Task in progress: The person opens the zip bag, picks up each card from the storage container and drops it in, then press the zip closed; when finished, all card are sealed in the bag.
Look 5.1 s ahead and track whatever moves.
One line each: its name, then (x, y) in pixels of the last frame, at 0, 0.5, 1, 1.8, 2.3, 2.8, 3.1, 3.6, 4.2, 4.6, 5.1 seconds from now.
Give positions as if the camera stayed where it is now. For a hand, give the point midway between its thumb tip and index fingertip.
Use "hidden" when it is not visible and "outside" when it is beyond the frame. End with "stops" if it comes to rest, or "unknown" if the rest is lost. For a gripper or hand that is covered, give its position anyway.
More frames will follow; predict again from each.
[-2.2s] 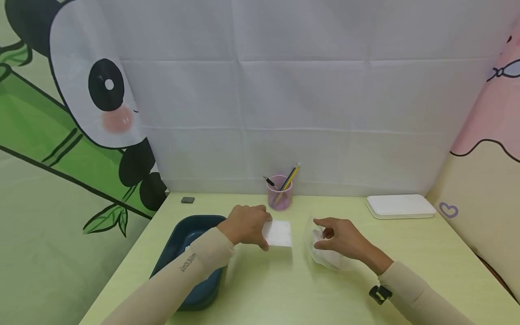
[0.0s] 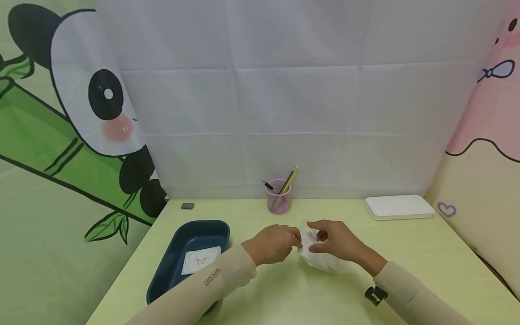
left hand: (288, 246) (290, 250) (288, 245) (209, 256) (199, 267) (197, 269) (198, 268) (197, 265) (193, 264) (193, 262) (194, 258)

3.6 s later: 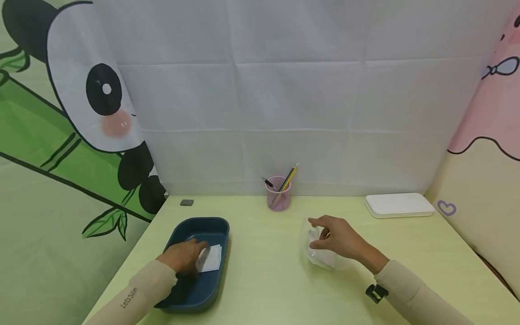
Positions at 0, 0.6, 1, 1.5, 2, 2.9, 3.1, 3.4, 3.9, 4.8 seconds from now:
white paper card with handwriting: (208, 258) (207, 258) (206, 256) (206, 250) (206, 241) (241, 230) (251, 229) (272, 231) (292, 239) (305, 242)
left hand: (196, 263) (193, 261) (192, 259) (193, 255) (193, 245) (228, 232) (238, 231) (257, 233) (277, 239) (290, 246)

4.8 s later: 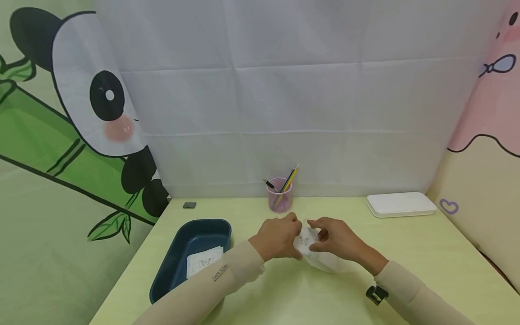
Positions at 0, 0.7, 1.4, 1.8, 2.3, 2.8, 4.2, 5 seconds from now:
white paper card with handwriting: (205, 261) (205, 261) (205, 261) (205, 261) (205, 261) (217, 257) (217, 258) (215, 252)
left hand: (291, 246) (295, 253) (268, 240) (229, 235) (205, 251) (199, 263) (194, 264) (190, 261)

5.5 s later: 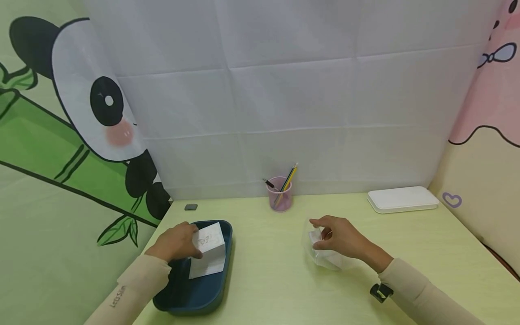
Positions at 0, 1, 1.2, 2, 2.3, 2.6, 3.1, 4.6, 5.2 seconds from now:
white paper card with handwriting: (209, 238) (249, 229) (261, 227) (290, 230) (296, 233) (299, 235) (305, 239) hidden hidden
left hand: (194, 243) (234, 230) (246, 228) (275, 230) (280, 234) (281, 237) (285, 240) (292, 244) (248, 242)

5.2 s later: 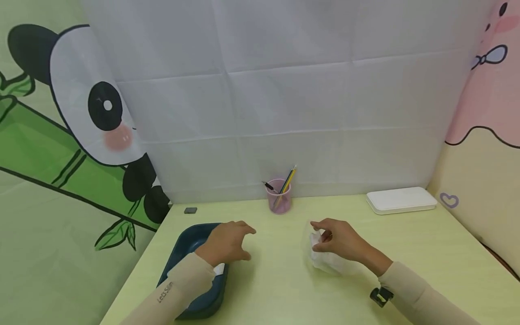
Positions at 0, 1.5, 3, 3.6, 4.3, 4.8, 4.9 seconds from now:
white paper card: (219, 268) (216, 260) (215, 261) (215, 248) (232, 231) (259, 228) (265, 230)
left hand: (246, 244) (204, 270) (204, 267) (203, 252) (219, 233) (246, 229) (252, 231)

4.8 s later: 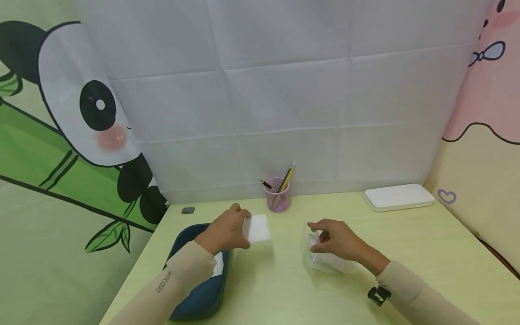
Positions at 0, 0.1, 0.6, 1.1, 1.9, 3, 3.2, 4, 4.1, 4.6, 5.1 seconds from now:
white paper card: (257, 228) (262, 230) (291, 234) (298, 239) (300, 242) (312, 244) hidden hidden hidden hidden hidden
white paper card with handwriting: (217, 265) (217, 265) (217, 265) (217, 265) (217, 265) (217, 265) (217, 265) (217, 265) (217, 265) (217, 265) (228, 262)
left hand: (243, 230) (249, 231) (275, 236) (280, 242) (282, 244) (292, 250) (290, 245) (235, 236) (228, 239) (207, 259) (200, 272)

